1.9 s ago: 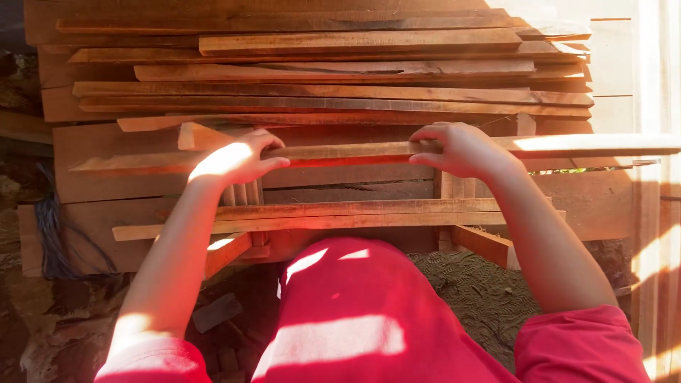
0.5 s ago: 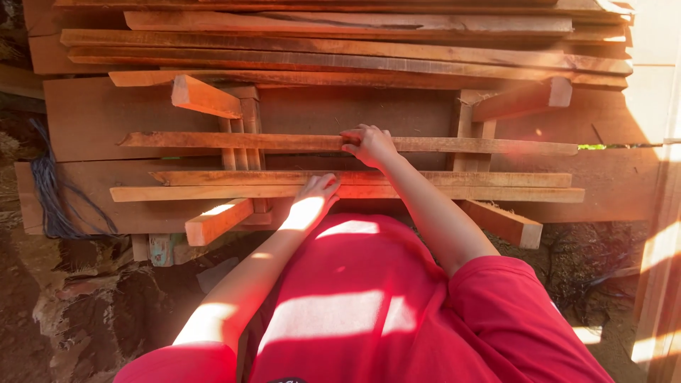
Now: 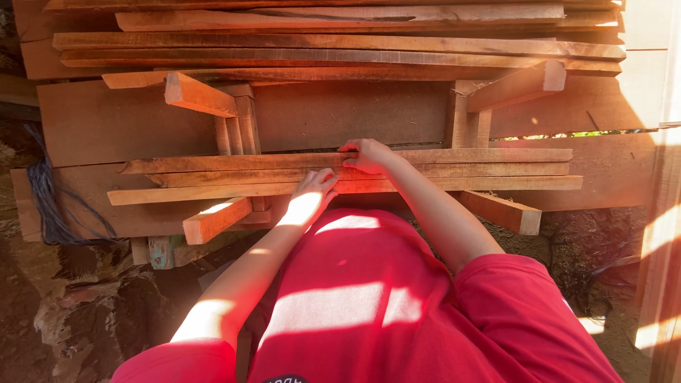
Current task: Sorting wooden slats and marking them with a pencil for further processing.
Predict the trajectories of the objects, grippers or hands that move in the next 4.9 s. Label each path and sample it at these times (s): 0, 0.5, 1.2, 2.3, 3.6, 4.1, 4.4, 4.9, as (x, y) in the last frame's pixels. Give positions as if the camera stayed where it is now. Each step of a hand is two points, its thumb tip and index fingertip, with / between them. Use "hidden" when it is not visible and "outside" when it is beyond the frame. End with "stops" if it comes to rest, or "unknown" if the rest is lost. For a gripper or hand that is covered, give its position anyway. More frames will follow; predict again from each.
left hand: (333, 196)/(336, 182) (336, 197)/(338, 178) (336, 198)/(339, 179) (336, 197)/(338, 178) (337, 185)/(325, 151) (320, 18)/(311, 10) outside outside
right hand: (343, 166)/(343, 152) (352, 162)/(359, 147) (347, 166)/(352, 151) (351, 167)/(359, 158) (344, 165)/(357, 155) (400, 13)/(407, 6) outside outside

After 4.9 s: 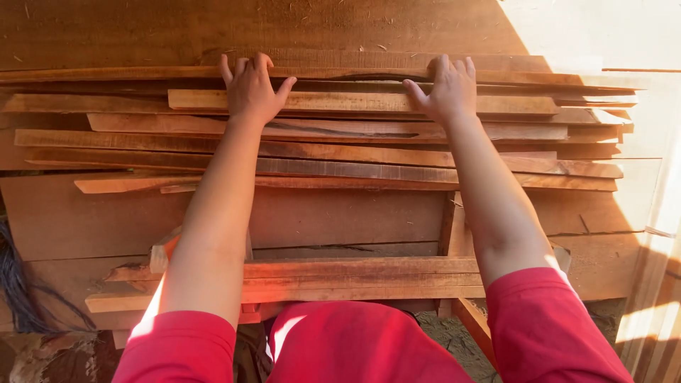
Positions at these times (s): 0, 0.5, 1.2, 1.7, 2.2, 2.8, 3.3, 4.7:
long wooden slat with dark patch: (314, 73) (352, 143) (342, 257) (334, 221) (340, 253) (339, 255) (340, 267) (336, 291)
left hand: (293, 75)/(267, 69) (284, 142)/(258, 108) (278, 245)/(283, 222) (290, 217)/(291, 199) (316, 241)/(299, 235) (318, 249)/(300, 230) (311, 261)/(303, 243) (301, 285)/(299, 271)
right hand: (407, 79)/(434, 71) (428, 138)/(466, 127) (419, 248)/(424, 229) (389, 230)/(399, 213) (383, 247)/(397, 236) (383, 250)/(397, 233) (384, 266)/(394, 251) (388, 286)/(391, 275)

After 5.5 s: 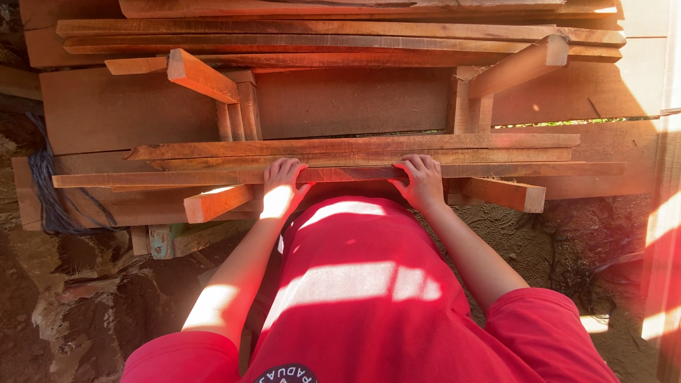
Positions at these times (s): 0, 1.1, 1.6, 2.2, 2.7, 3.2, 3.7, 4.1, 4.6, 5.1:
short thick pale wooden slat: outside outside outside outside outside outside (365, 14) stops
long notched wooden slat: hidden hidden hidden hidden outside outside outside outside outside (344, 100)
left hand: (308, 186)/(306, 167) (311, 184)/(305, 165) (313, 184)/(305, 166) (314, 134)/(304, 120) (313, 28)/(309, 17) (306, 21)/(300, 3) outside outside (302, 13)/outside (280, 126)/(274, 105)
right hand: (393, 181)/(396, 165) (395, 183)/(399, 165) (395, 183)/(399, 165) (383, 126)/(391, 117) (383, 0)/outside (397, 9)/outside outside outside (384, 0)/(431, 10) (399, 114)/(404, 86)

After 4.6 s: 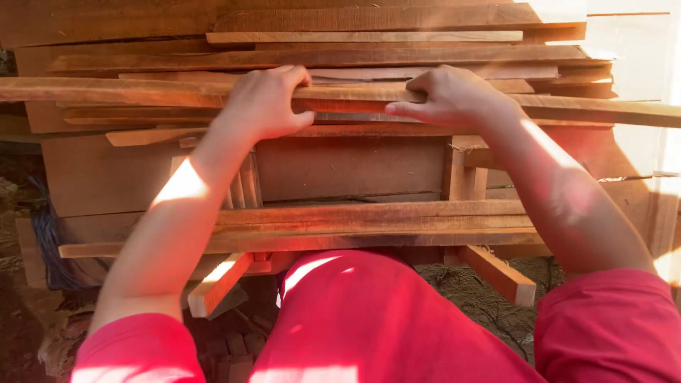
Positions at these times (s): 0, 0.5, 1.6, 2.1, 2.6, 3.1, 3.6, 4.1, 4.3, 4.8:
long notched wooden slat: (346, 99) (350, 212) (362, 184) (367, 207) (369, 207) (367, 223) stops
left hand: (306, 114)/(305, 82) (285, 218)/(279, 200) (328, 181)/(318, 174) (341, 241)/(328, 200) (339, 240)/(322, 199) (339, 241)/(323, 206) (336, 241)/(321, 214) (335, 242)/(323, 214) (328, 247)/(324, 214) (326, 247)/(325, 216)
right hand: (389, 110)/(435, 116) (402, 211)/(407, 181) (356, 180)/(367, 179) (360, 205)/(369, 195) (361, 214)/(365, 196) (366, 231)/(369, 215) stops

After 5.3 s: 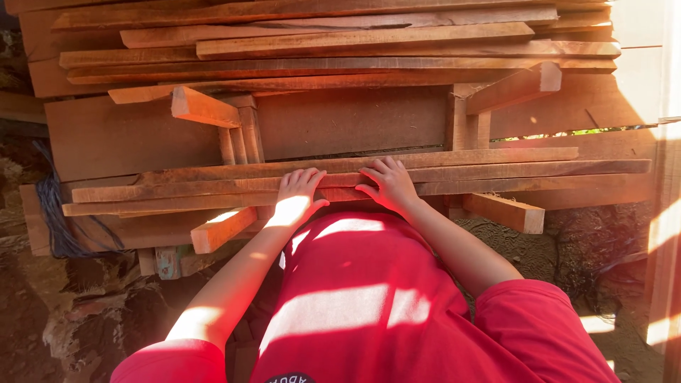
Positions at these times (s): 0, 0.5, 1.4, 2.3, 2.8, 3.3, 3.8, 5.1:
long wooden slat with tapered ends: (330, 10) hidden hidden (322, 20) outside (344, 122) (359, 124) (359, 144)
left hand: (326, 204)/(325, 173) (325, 204)/(323, 172) (335, 181)/(321, 157) (294, 36)/(273, 15) (288, 2)/outside (289, 147)/(281, 120) (309, 139)/(309, 128) (328, 150)/(311, 134)
right hand: (356, 186)/(362, 171) (358, 187)/(362, 172) (350, 173)/(363, 157) (370, 23)/outside (376, 13)/(414, 7) (403, 138)/(415, 108) (399, 133)/(405, 127) (358, 145)/(364, 136)

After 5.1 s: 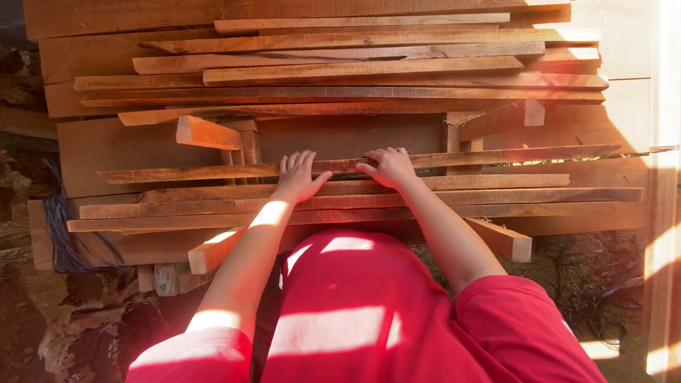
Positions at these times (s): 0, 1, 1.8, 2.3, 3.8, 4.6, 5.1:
long wooden slat with tapered ends: (360, 165) (362, 170) (365, 166) (363, 174) (361, 183) stops
left hand: (330, 171)/(314, 155) (339, 225)/(345, 198) (342, 225)/(346, 198) (341, 227)/(346, 201) (339, 220)/(346, 198) (339, 222)/(345, 199) (343, 204)/(330, 175)
right hand: (359, 166)/(365, 157) (361, 180)/(368, 168) (345, 168)/(354, 161) (344, 177)/(359, 172) (349, 187)/(351, 176) stops

